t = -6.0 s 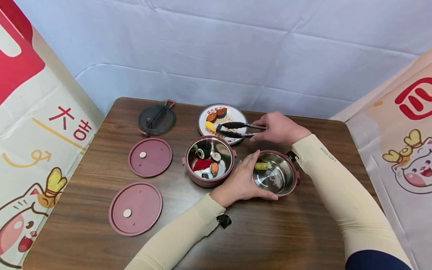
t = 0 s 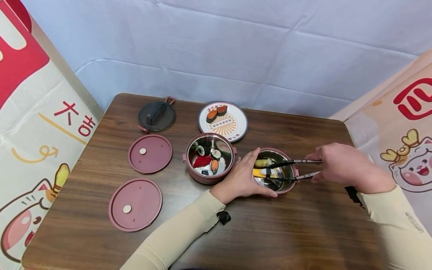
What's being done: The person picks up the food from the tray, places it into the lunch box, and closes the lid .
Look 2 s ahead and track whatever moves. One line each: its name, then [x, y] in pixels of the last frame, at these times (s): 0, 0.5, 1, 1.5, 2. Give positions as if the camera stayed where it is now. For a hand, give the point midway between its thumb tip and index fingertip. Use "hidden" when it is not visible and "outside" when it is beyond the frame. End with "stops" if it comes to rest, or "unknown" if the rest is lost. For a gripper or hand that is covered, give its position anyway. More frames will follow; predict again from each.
black and steel tongs: [296, 170] [307, 155] [284, 126] [262, 116] [248, 110]
right hand: [316, 170] [322, 158] [297, 130] [274, 115] [263, 110]

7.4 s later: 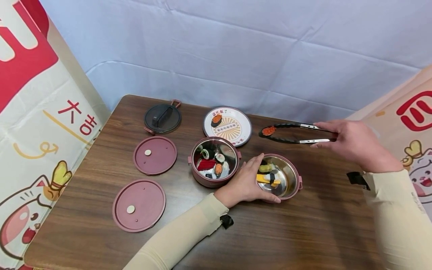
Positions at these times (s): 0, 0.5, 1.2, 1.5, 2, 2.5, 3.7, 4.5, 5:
black and steel tongs: [301, 133] [312, 138] [322, 153] [323, 161] [318, 170] [312, 178] [300, 182] [303, 147] [264, 124]
orange roe sushi: [268, 132] [277, 135] [285, 151] [287, 160] [283, 170] [279, 180] [268, 185] stops
right hand: [319, 134] [331, 139] [343, 154] [344, 162] [340, 171] [332, 179] [315, 184] [317, 149] [276, 125]

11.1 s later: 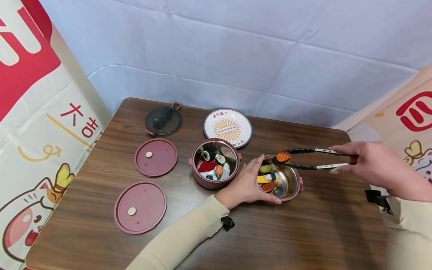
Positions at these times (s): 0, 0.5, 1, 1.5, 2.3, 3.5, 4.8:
black and steel tongs: [317, 159] [314, 173] [307, 176] [303, 176] [299, 144] [257, 128] [257, 128]
orange roe sushi: [283, 157] [283, 180] [279, 188] stops
right hand: [336, 160] [337, 170] [329, 169] [325, 165] [313, 143] [273, 121] [285, 178]

